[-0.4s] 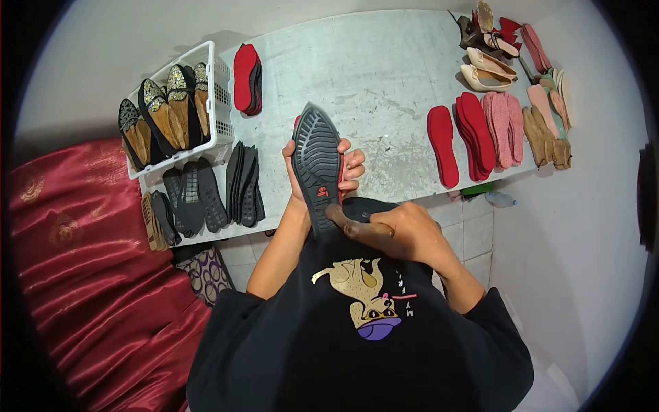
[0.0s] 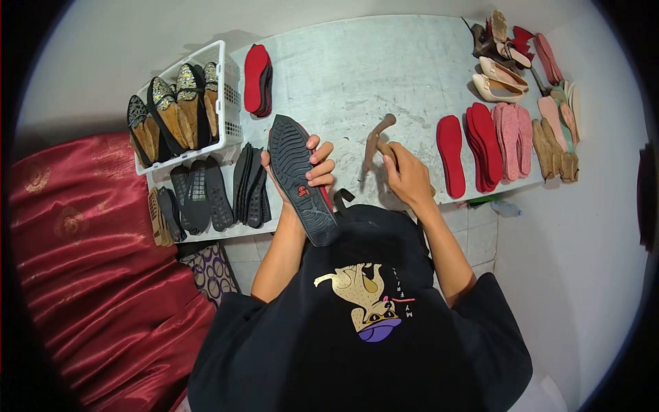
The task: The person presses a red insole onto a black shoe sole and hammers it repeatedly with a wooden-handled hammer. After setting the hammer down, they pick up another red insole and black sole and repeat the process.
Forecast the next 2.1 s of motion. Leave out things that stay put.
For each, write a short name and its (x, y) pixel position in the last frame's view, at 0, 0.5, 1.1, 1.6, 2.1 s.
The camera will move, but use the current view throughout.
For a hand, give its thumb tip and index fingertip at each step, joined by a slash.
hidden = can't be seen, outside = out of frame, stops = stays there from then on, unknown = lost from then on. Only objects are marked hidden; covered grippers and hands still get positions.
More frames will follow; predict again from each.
black shoe sole with red insole: (301, 180) (290, 174) (282, 164) (277, 144) (250, 106)
left hand: (262, 153)/(306, 150) (251, 150)/(298, 147) (265, 131)/(287, 125) (238, 113)/(250, 106) (244, 77)/(237, 71)
right hand: (386, 158)/(391, 147) (375, 159)/(380, 148) (314, 206)/(289, 176) (315, 182)/(306, 155) (265, 145)/(270, 120)

